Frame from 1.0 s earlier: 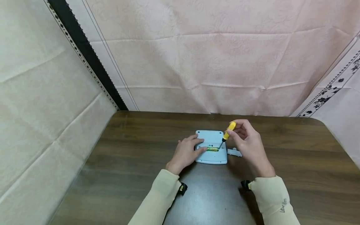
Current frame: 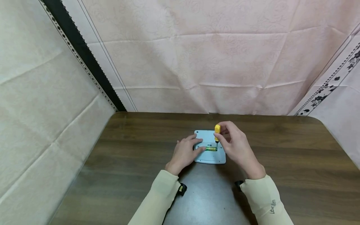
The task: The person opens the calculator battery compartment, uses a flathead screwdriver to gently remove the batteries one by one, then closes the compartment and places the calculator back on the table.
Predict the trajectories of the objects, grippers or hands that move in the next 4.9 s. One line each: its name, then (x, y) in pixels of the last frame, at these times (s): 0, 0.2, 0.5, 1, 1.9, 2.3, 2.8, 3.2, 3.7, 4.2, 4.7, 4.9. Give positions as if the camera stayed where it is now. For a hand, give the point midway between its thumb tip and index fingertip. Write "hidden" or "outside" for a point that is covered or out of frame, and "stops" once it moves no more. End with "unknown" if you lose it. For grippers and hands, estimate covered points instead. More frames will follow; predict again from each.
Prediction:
yellow-handled screwdriver: (217, 136) (220, 136) (225, 134) (229, 134) (219, 136) (225, 134) (231, 133) (232, 134) (232, 133) (238, 130) (250, 126) (253, 127)
right hand: (216, 132) (220, 130) (227, 127) (233, 126) (219, 130) (227, 127) (235, 125) (236, 125) (237, 125) (243, 123) (253, 122) (257, 123)

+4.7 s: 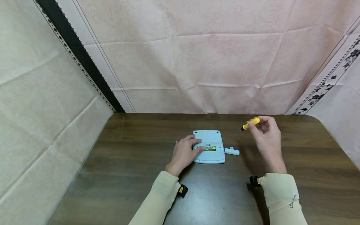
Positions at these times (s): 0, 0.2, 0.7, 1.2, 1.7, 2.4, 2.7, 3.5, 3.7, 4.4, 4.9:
yellow-handled screwdriver: (247, 126) (251, 127) (254, 128) (259, 131) (256, 140) (254, 144) stops
right hand: (251, 122) (255, 123) (259, 125) (263, 128) (259, 144) (256, 150) (255, 149) (248, 139) (233, 138) (211, 148) (208, 150)

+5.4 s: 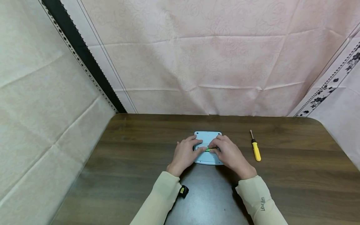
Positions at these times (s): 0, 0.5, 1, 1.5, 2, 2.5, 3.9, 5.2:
green battery: (210, 149) (209, 149) (213, 146) (221, 142) (227, 140) (231, 141) (234, 144) (236, 144)
right hand: (209, 150) (210, 150) (214, 146) (222, 142) (228, 141) (232, 142) (236, 144) (232, 151)

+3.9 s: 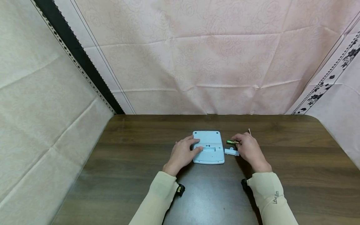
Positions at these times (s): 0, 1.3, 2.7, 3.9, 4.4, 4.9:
light blue battery cover: (232, 152) (231, 152) (217, 145) (207, 149) stops
right hand: (234, 143) (230, 150) (218, 142) (207, 146) stops

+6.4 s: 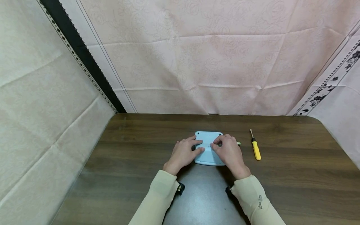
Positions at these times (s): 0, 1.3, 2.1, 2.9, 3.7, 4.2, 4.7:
light blue calculator: (210, 148) (210, 148) (212, 139) (209, 136) (208, 136) (207, 138) (206, 140)
left hand: (202, 145) (194, 144) (195, 137) (194, 132) (191, 131) (191, 133) (191, 136)
right hand: (212, 146) (219, 144) (226, 133) (222, 132) (222, 132) (221, 133) (220, 136)

